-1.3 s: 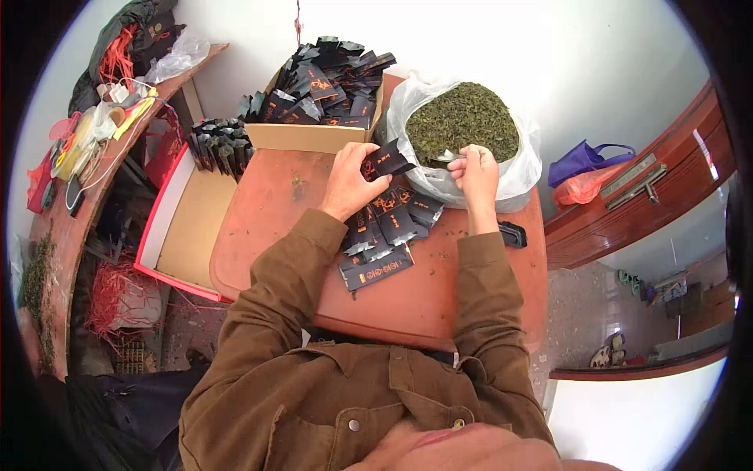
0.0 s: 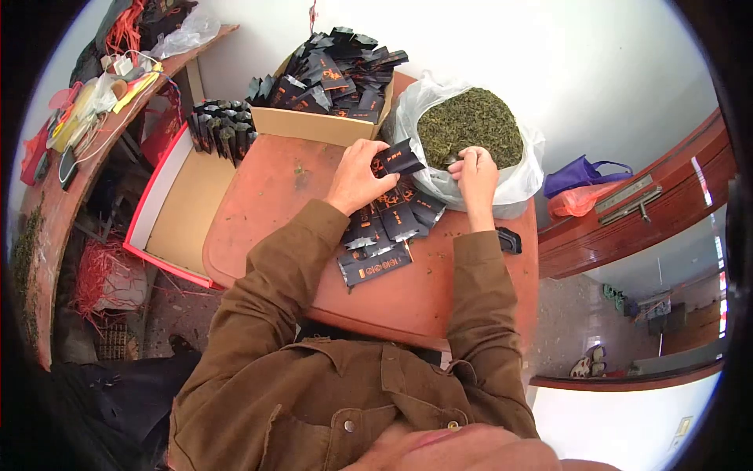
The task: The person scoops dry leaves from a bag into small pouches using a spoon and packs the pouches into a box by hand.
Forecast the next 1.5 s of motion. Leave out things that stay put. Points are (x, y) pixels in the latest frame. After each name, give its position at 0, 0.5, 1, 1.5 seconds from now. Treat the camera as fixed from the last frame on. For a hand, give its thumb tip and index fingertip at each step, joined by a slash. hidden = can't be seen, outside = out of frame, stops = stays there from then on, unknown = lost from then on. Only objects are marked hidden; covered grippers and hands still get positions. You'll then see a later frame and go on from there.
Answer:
small metal spoon: (454, 160) (466, 156) (428, 170) (454, 167)
right hand: (472, 149)/(462, 154) (490, 148)/(479, 150) (439, 160)/(436, 158) (462, 148)/(455, 160)

